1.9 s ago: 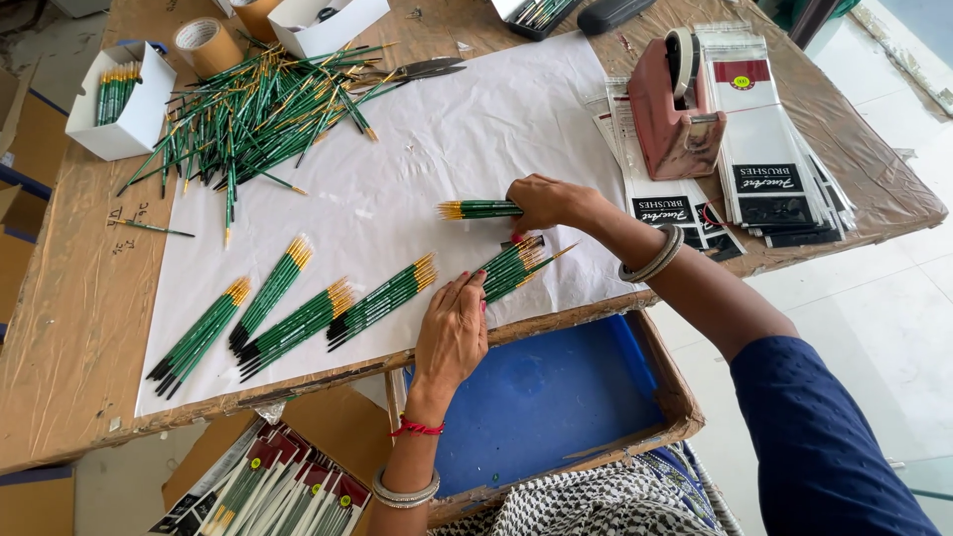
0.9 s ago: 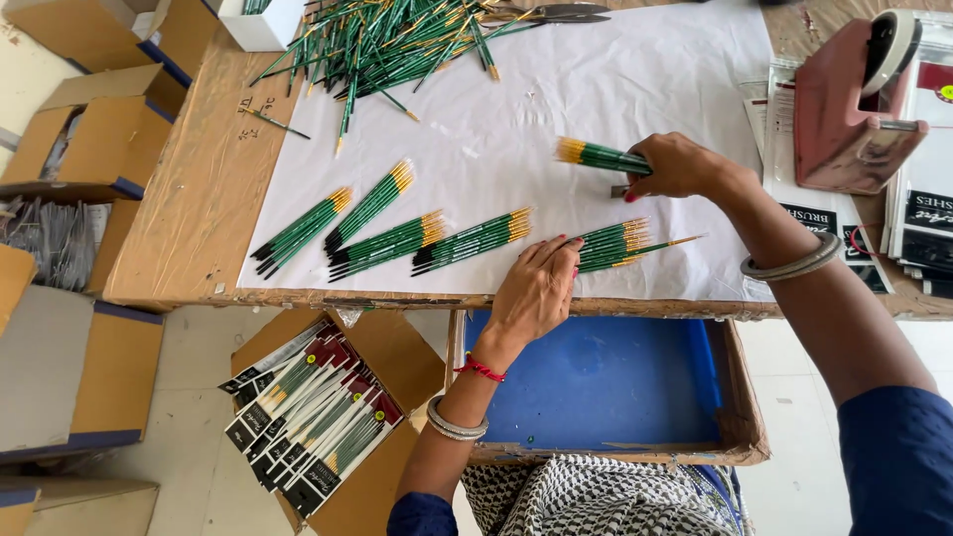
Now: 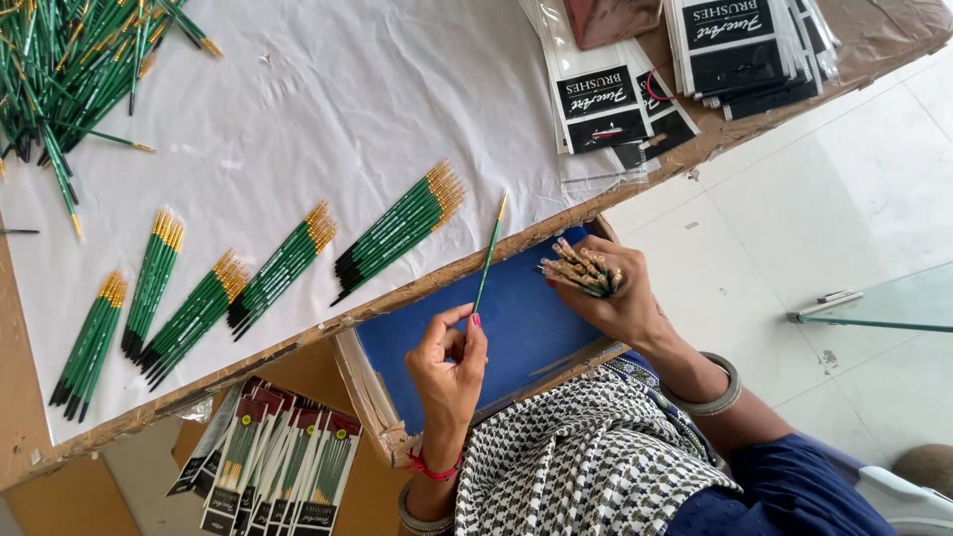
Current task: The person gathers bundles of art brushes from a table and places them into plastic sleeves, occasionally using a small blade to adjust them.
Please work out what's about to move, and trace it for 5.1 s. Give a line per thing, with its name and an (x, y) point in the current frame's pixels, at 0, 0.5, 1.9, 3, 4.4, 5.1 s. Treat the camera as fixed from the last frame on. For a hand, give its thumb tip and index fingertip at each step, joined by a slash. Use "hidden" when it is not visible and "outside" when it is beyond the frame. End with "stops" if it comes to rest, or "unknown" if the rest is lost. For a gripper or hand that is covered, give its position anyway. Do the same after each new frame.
bundle of green paintbrushes: (587, 271) (526, 304) (516, 314) (512, 265) (506, 258) (500, 255)
single green paintbrush: (488, 256) (490, 250) (488, 255) (485, 270) (478, 274) (477, 278)
right hand: (554, 282)/(556, 271) (517, 308)/(498, 285) (503, 318)/(489, 291) (493, 284)/(486, 264) stops

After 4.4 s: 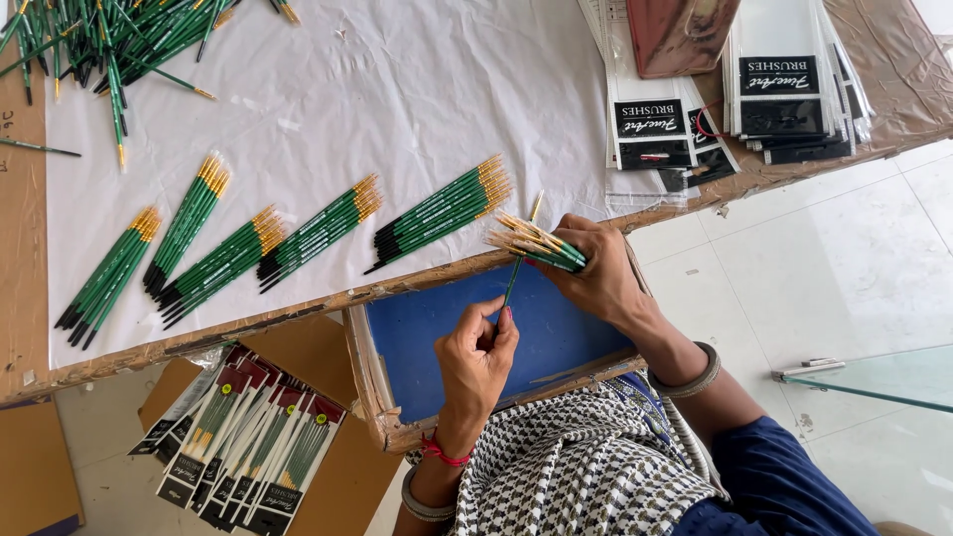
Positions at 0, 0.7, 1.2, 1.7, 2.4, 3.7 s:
bundle of green paintbrushes: (548, 249) (543, 246) (541, 244) (535, 246) (654, 165) (565, 158)
single green paintbrush: (518, 261) (517, 264) (516, 268) (515, 265) hidden (407, 112)
small metal blade: hidden hidden hidden hidden (567, 197) (521, 194)
left hand: (512, 312)/(504, 302) (513, 314)/(504, 302) (508, 311)/(505, 300) (504, 311)/(503, 300) (310, 176)/(271, 140) (400, 118)/(408, 108)
right hand: (534, 267)/(533, 252) (527, 267)/(530, 254) (523, 266)/(522, 253) (522, 267)/(522, 254) (581, 207)/(582, 199) (527, 204)/(534, 199)

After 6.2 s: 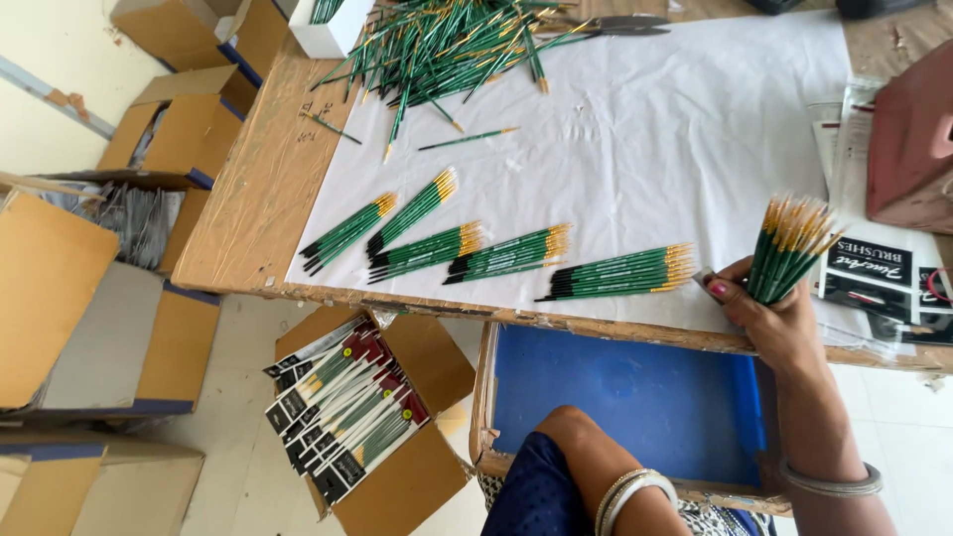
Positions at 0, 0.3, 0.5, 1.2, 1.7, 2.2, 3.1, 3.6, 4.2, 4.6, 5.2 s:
bundle of green paintbrushes: (782, 261) (798, 242) (752, 255) (771, 242) (728, 254) (733, 246) (734, 248) (739, 251) stops
small metal blade: (703, 278) (720, 262) (681, 264) (668, 200) (631, 175) stops
small bunch of green paintbrushes: hidden hidden hidden hidden hidden hidden hidden hidden (665, 234) (667, 224) (686, 222)
right hand: (719, 284)/(726, 280) (733, 268)/(735, 267) (697, 275)/(698, 280) (716, 260)/(708, 261) (689, 278)/(676, 266) (685, 281)/(683, 262) (683, 285)/(679, 268) (686, 284)/(683, 261) (692, 276)/(686, 254) (686, 278)/(684, 253) (683, 281)/(677, 257)

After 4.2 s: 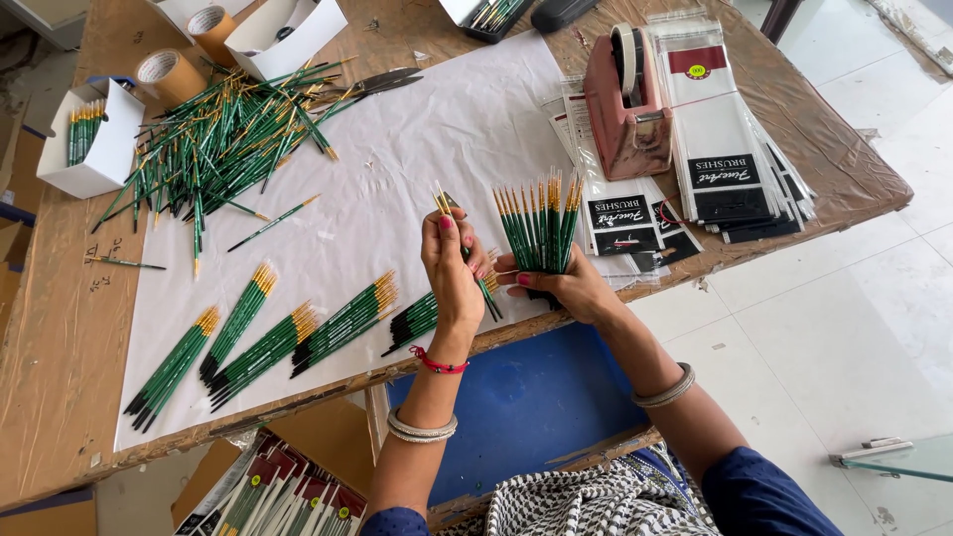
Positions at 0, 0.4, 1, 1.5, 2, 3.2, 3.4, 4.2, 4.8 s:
bundle of green paintbrushes: (542, 241) (543, 237) (549, 237) (573, 239) (560, 239) (613, 227) (567, 225) (528, 243) (509, 244)
small bunch of green paintbrushes: (468, 256) (473, 244) (476, 241) (464, 244) (467, 253) (499, 289) (450, 216) (364, 222) (364, 222)
left hand: (445, 218)/(462, 217) (500, 222)/(507, 221) (489, 215)/(492, 219) (476, 221)/(496, 235) (488, 232)/(512, 240) (532, 272)/(526, 304) (468, 225)/(452, 245) (428, 219)/(468, 199) (535, 264)/(542, 259)
right hand: (520, 275)/(508, 259) (518, 278)/(509, 258) (518, 281)/(506, 263) (529, 260)/(515, 250) (535, 261)/(522, 264) (570, 243)/(557, 253) (576, 251)/(541, 248) (513, 273)/(503, 279) (512, 297)/(505, 250)

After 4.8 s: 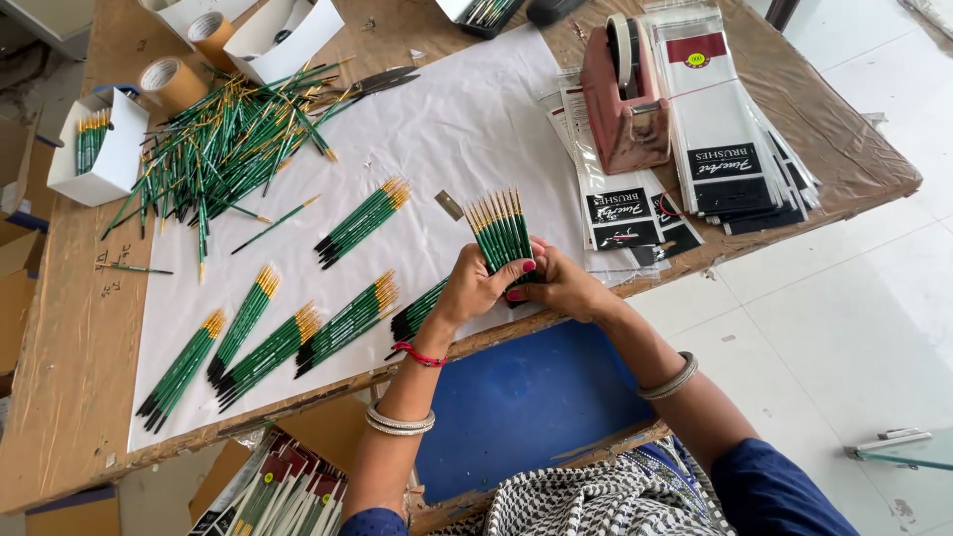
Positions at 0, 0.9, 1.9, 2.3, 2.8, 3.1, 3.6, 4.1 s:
bundle of green paintbrushes: (505, 243) (506, 246) (518, 243) (552, 220) (535, 244) (518, 247) stops
small bunch of green paintbrushes: hidden hidden (459, 247) (490, 322) (325, 213) (440, 252) (462, 258) (464, 257)
left hand: (530, 262)/(538, 257) (490, 237)/(483, 231) (507, 231)/(506, 232) (513, 321)/(524, 279) (368, 183)/(366, 174) (473, 224)/(483, 221) (499, 235)/(507, 236) (502, 235)/(505, 233)
right hand: (509, 295)/(502, 248) (505, 294)/(496, 288) (513, 291)/(509, 285) (532, 269)/(520, 265) (525, 272)/(516, 271) (514, 291)/(503, 283) (512, 295)/(498, 281) (515, 293)/(495, 278)

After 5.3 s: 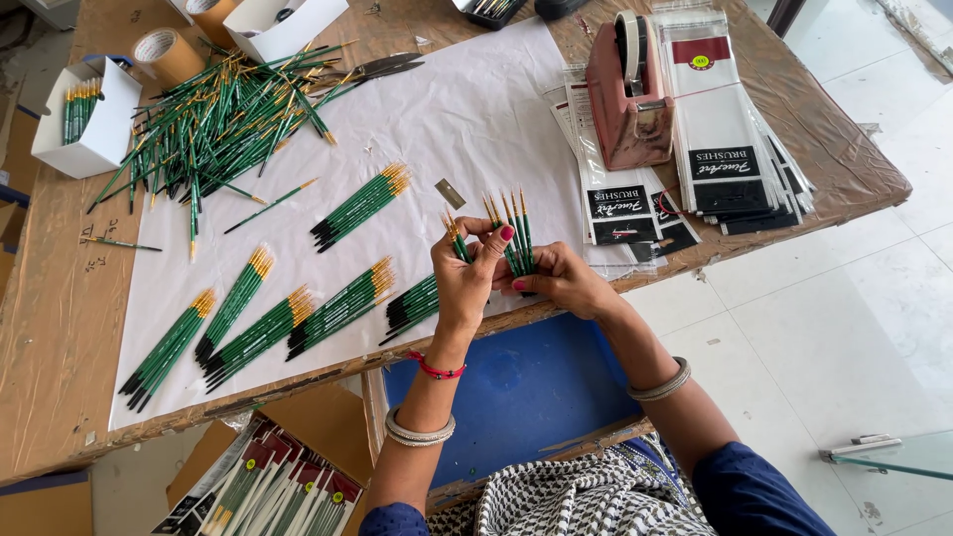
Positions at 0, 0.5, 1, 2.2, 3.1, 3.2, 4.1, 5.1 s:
bundle of green paintbrushes: (517, 243) (516, 245) (517, 244) (513, 247) (507, 242) (509, 239) (519, 239) (578, 189)
small bunch of green paintbrushes: (460, 247) (459, 247) (465, 251) (472, 255) (484, 246) (482, 245) (462, 233) (504, 167)
left hand: (506, 231)/(501, 232) (501, 228)/(500, 234) (503, 232)/(504, 237) (471, 228)/(493, 247) (486, 236)/(483, 230) (483, 236)/(483, 227) (484, 218)/(489, 223) (516, 172)/(493, 184)
right hand: (513, 286)/(496, 274) (513, 291)/(495, 274) (514, 290)/(499, 277) (509, 288)/(495, 282) (507, 281)/(493, 276) (509, 279)/(497, 276) (510, 283)/(491, 272) (577, 220)/(551, 229)

